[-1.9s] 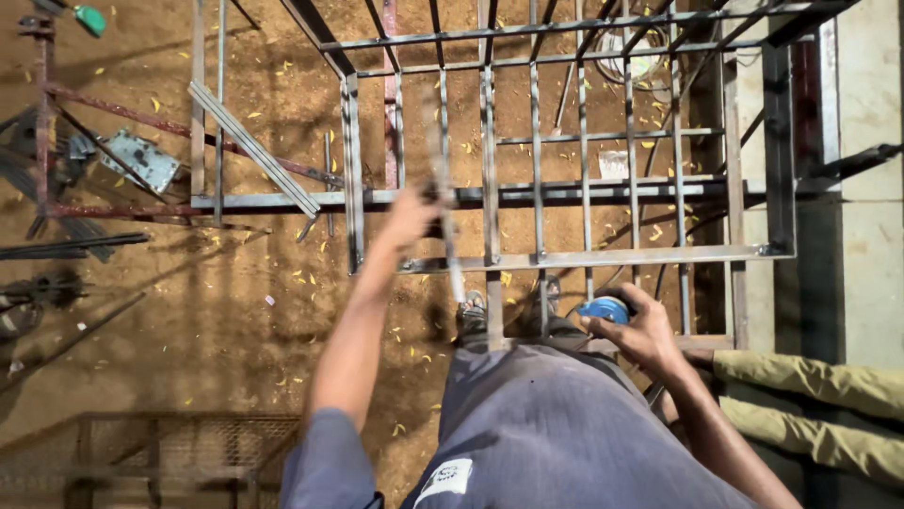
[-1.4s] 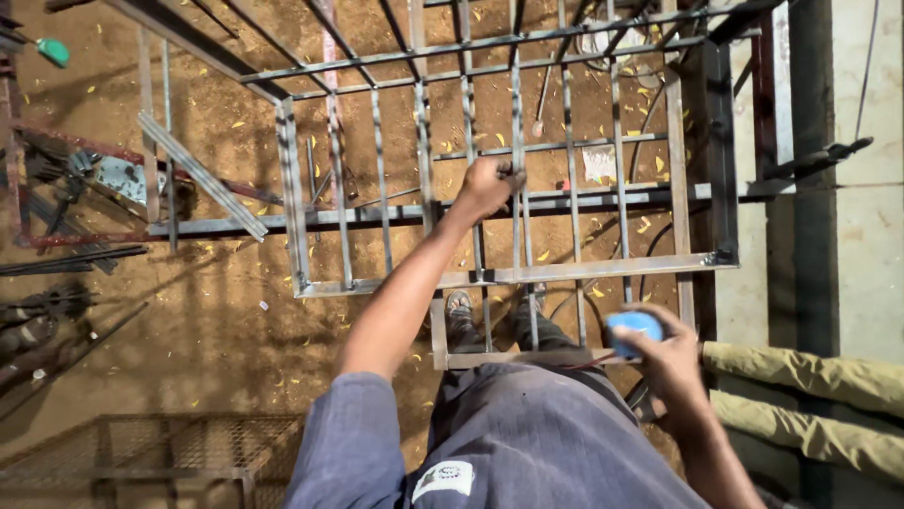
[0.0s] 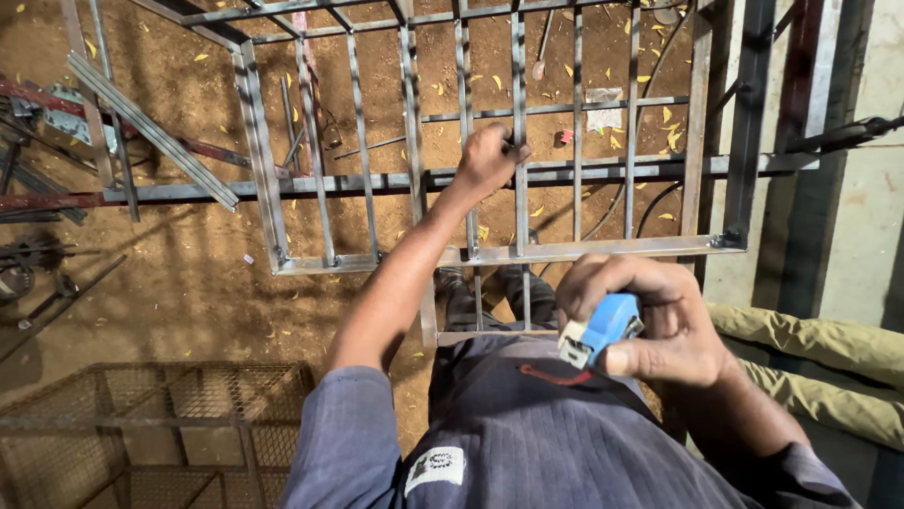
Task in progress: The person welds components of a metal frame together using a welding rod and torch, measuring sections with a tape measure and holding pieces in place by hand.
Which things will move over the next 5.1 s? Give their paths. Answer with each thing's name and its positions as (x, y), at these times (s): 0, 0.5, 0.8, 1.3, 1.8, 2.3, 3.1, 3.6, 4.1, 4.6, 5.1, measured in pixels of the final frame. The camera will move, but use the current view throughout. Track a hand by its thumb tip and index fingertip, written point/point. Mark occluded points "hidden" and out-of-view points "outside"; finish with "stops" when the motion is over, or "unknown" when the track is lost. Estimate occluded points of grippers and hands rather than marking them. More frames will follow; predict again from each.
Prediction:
blue tape measure: (602, 328) (674, 157) (728, 125) (721, 119) (708, 112) stops
right hand: (610, 368)/(583, 321) (675, 144)/(675, 115) (722, 117)/(748, 98) (722, 116)/(751, 109) (559, 38)/(548, 35) (523, 33)/(532, 27) (532, 31)/(533, 23) (534, 33)/(535, 28) (536, 32)/(534, 27) (534, 34)/(535, 32) (626, 64)/(645, 33)

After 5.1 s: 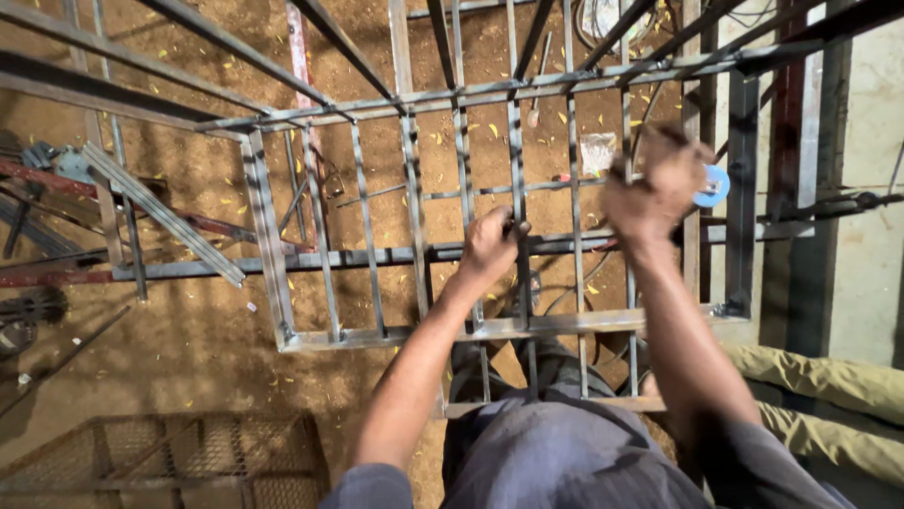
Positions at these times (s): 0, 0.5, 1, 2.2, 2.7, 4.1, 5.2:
blue tape measure: (710, 185) (696, 188) (654, 379) (674, 324) (731, 239) (654, 140) (708, 192)
right hand: (629, 154)/(646, 128) (676, 206)/(725, 166) (702, 403)/(652, 336) (654, 330)/(651, 311) (707, 238)/(713, 231) (642, 149)/(640, 126) (712, 182)/(717, 158)

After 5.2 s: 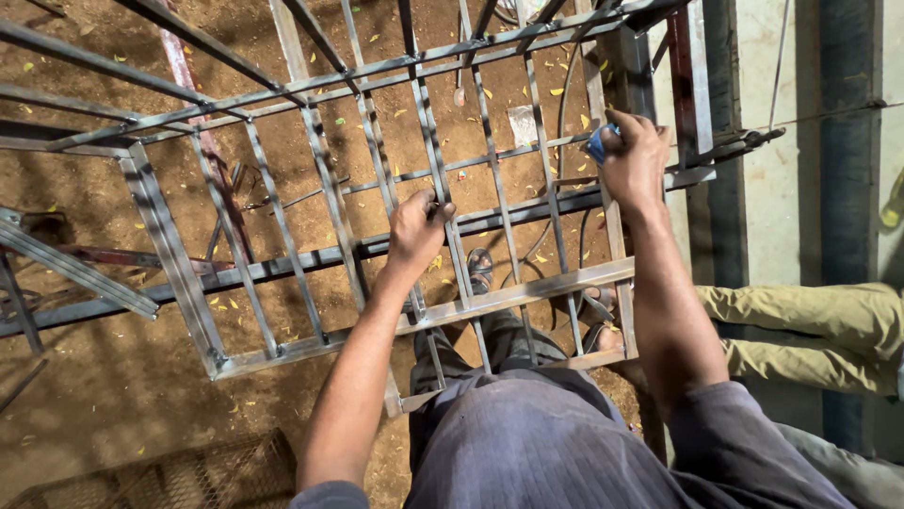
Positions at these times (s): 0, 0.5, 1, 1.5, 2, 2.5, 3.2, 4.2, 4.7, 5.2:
welding electrode holder with rod: (737, 146) (737, 146) (737, 157) (817, 270) (590, 247) (535, 240) (538, 236) stops
right hand: (611, 134)/(612, 110) (711, 164)/(773, 171) (701, 158)/(728, 147) (791, 250)/(815, 244) (565, 279)/(579, 212) (535, 264)/(524, 210) (543, 256)/(524, 207) (554, 248)/(528, 213) (545, 254)/(527, 201) (541, 250)/(526, 199)

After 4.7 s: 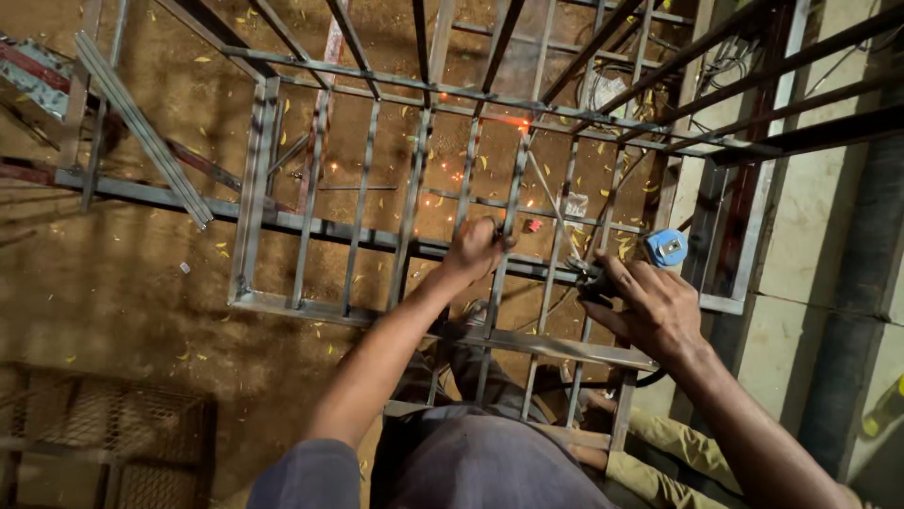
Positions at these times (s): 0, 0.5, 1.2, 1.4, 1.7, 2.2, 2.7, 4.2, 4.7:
welding electrode holder with rod: (599, 283) (600, 279) (601, 278) (600, 280) (602, 289) (682, 328) (741, 401) (659, 437) (642, 442)
right hand: (590, 304)/(600, 250) (588, 299)/(599, 249) (587, 296)/(603, 244) (585, 297)/(601, 243) (586, 300)/(601, 253) (644, 339)/(690, 292) (689, 386)/(755, 391) (619, 407)/(649, 408) (599, 413)/(635, 411)

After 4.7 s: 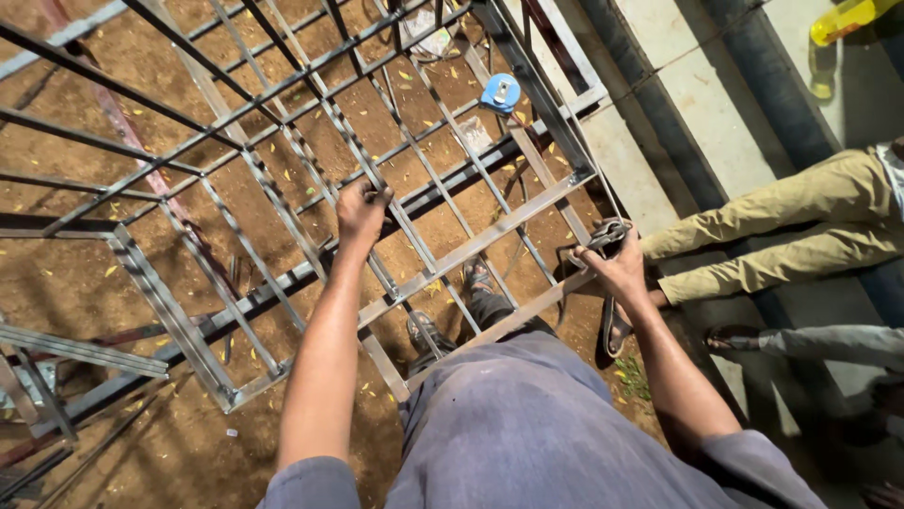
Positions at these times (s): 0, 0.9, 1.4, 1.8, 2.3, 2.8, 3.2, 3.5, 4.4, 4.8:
square steel bar: (384, 189) (384, 181) (397, 169) (397, 169) (397, 169) (397, 169) (408, 174) stops
blue tape measure: (500, 93) (500, 93) (528, 70) (504, 128) (470, 208) (517, 169) (509, 182) (508, 184) (523, 179) (456, 78)
welding electrode holder with rod: (605, 238) (614, 219) stops
left hand: (389, 189)/(387, 188) (392, 185)/(382, 175) (373, 195)/(357, 185) (349, 174)/(354, 178) (450, 191)/(446, 194) (382, 187)/(374, 190) (421, 183)/(405, 188) (424, 188)/(407, 196) stops
right hand: (578, 249)/(605, 223) (601, 89)/(606, 56) (531, 91)/(526, 48) unknown

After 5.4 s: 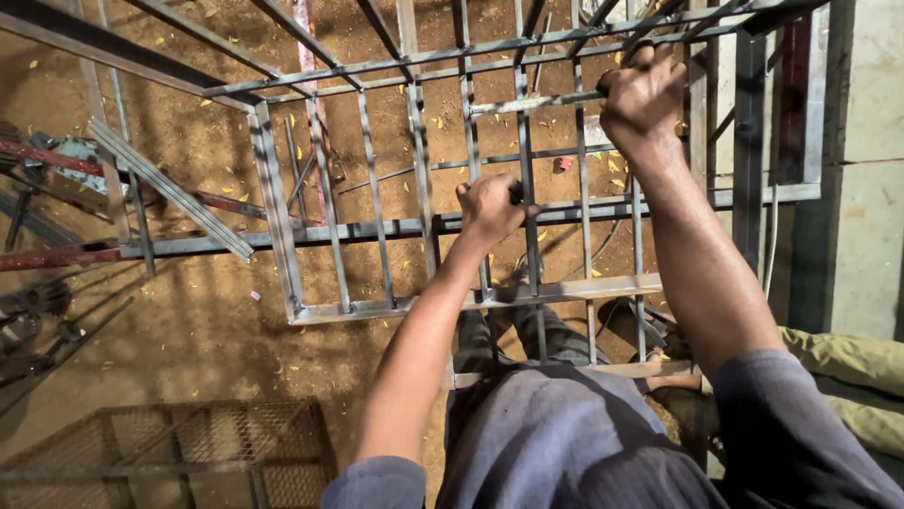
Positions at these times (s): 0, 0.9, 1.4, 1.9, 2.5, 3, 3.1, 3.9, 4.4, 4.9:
blue tape measure: (626, 88) (538, 288) (452, 341) (458, 346) stops
welding electrode holder with rod: (735, 340) (735, 340) (735, 340) (735, 340) (725, 338) (784, 392) (780, 408) (682, 443) (679, 445) (668, 439)
left hand: (541, 205)/(518, 202) (536, 201)/(519, 190) (531, 199)/(514, 195) (538, 197)/(525, 194) (541, 197)/(529, 187) (525, 196)/(517, 191) (525, 195)/(516, 192) (535, 184)/(523, 187) (535, 186)/(528, 181) (534, 188)/(529, 178)
right hand: (622, 70)/(611, 75) (518, 289)/(529, 265) (451, 353)/(446, 316) (532, 341)/(543, 332) (679, 326)/(722, 327) (721, 374)/(774, 371) (716, 403)/(787, 390) (639, 456)/(698, 398) (637, 458)/(691, 402) (633, 454)/(679, 394)

